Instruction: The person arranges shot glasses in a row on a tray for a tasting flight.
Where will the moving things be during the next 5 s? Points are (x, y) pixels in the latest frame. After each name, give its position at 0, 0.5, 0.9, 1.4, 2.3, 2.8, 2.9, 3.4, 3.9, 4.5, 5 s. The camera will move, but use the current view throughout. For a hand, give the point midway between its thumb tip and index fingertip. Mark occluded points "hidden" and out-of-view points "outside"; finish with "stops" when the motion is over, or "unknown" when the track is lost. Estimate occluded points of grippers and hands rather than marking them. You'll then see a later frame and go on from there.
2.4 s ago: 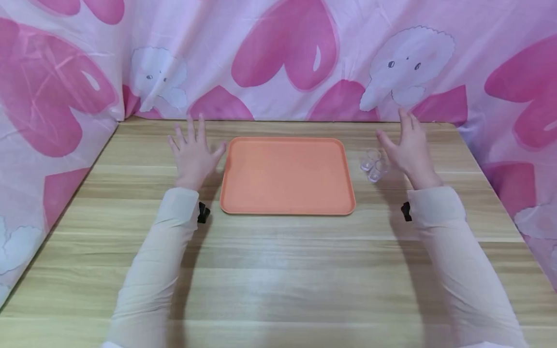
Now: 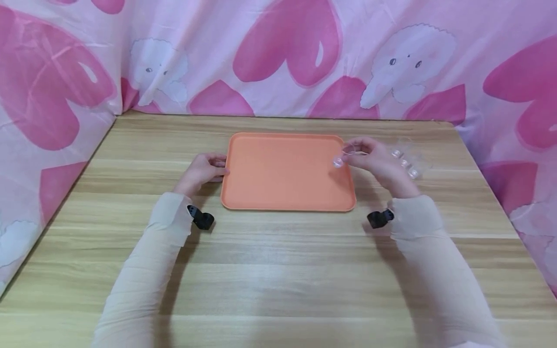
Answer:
clear shot glass: (341, 158) (291, 152) (265, 158) (246, 167) stops
right hand: (345, 152) (290, 146) (260, 154) (242, 162) (250, 160) (313, 134) (328, 130) (378, 135) (377, 146) (374, 151) (368, 146)

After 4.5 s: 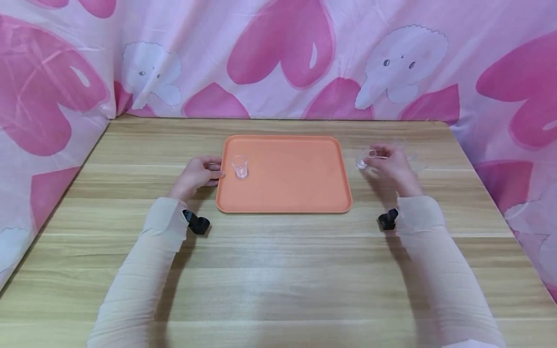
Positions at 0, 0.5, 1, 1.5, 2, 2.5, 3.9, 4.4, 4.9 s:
clear shot glass: (364, 159) (359, 157) (316, 152) (274, 161) (258, 167) stops
right hand: (369, 152) (363, 147) (319, 144) (273, 154) (255, 160) (254, 162) (419, 131) (423, 148) (416, 164)

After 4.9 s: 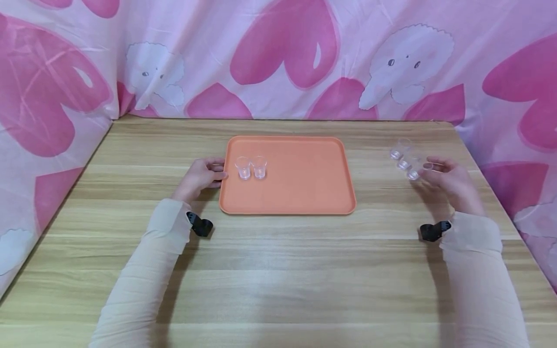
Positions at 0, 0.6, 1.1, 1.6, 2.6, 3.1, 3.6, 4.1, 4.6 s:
clear shot glass: (416, 171) (421, 170) (414, 153) (355, 145) (283, 164) (277, 167) stops
right hand: (422, 165) (429, 164) (422, 146) (361, 136) (282, 158) (275, 162) (274, 163) (294, 160) (364, 142)

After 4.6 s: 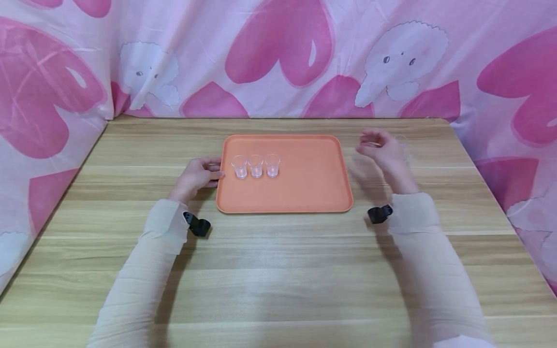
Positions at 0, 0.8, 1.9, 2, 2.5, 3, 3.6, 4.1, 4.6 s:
clear shot glass: (402, 157) (402, 157) (399, 160) (399, 159) (381, 154) (339, 149) (305, 157) (291, 165) (291, 166)
right hand: (360, 140) (415, 145) (403, 152) (403, 153) (386, 146) (344, 141) (305, 151) (290, 159) (289, 162)

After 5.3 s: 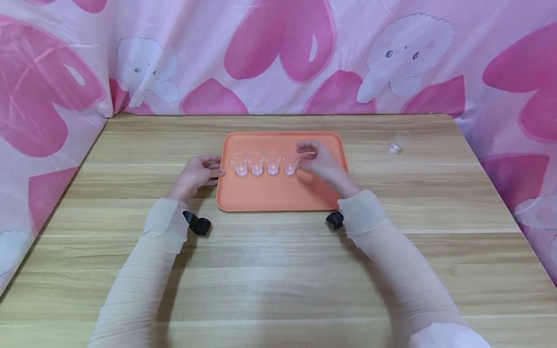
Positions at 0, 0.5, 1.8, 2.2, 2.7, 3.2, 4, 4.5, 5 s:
clear shot glass: (398, 143) (398, 143) (397, 145) (395, 146) (390, 148) (379, 142) (334, 147) (314, 158) (310, 163)
right hand: (299, 154) (353, 129) (406, 135) (403, 136) (394, 139) (384, 132) (337, 137) (316, 151) (312, 158)

